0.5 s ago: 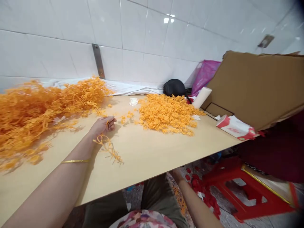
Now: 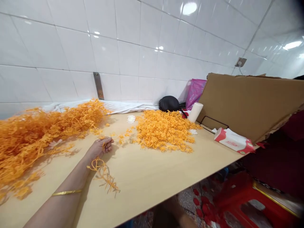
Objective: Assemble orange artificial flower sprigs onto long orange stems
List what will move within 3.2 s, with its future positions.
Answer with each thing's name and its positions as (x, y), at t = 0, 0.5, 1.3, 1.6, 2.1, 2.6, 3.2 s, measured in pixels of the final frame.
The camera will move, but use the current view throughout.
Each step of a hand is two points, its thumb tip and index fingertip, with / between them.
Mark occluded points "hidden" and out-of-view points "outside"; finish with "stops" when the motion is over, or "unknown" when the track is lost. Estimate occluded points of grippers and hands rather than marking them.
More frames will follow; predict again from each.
long orange stem with flower sprigs: (105, 149) (103, 154) (101, 157) (111, 152) (126, 150) (128, 152) (121, 144)
left hand: (115, 139)/(114, 142) (114, 141)/(111, 144) (88, 133)/(88, 142) (114, 146)/(117, 153) (129, 142)/(127, 142) (130, 148)/(127, 145) (119, 138)/(118, 137)

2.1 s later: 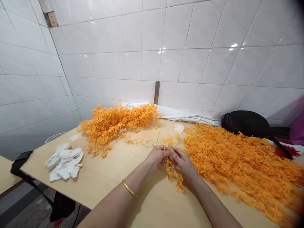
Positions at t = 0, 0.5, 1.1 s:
long orange stem with flower sprigs: (169, 160) (170, 162) (164, 151)
left hand: (173, 153)/(171, 152) (173, 159)/(171, 155) (164, 143)/(163, 143)
right hand: (172, 150)/(169, 150) (173, 150)/(171, 157) (189, 144)/(187, 144)

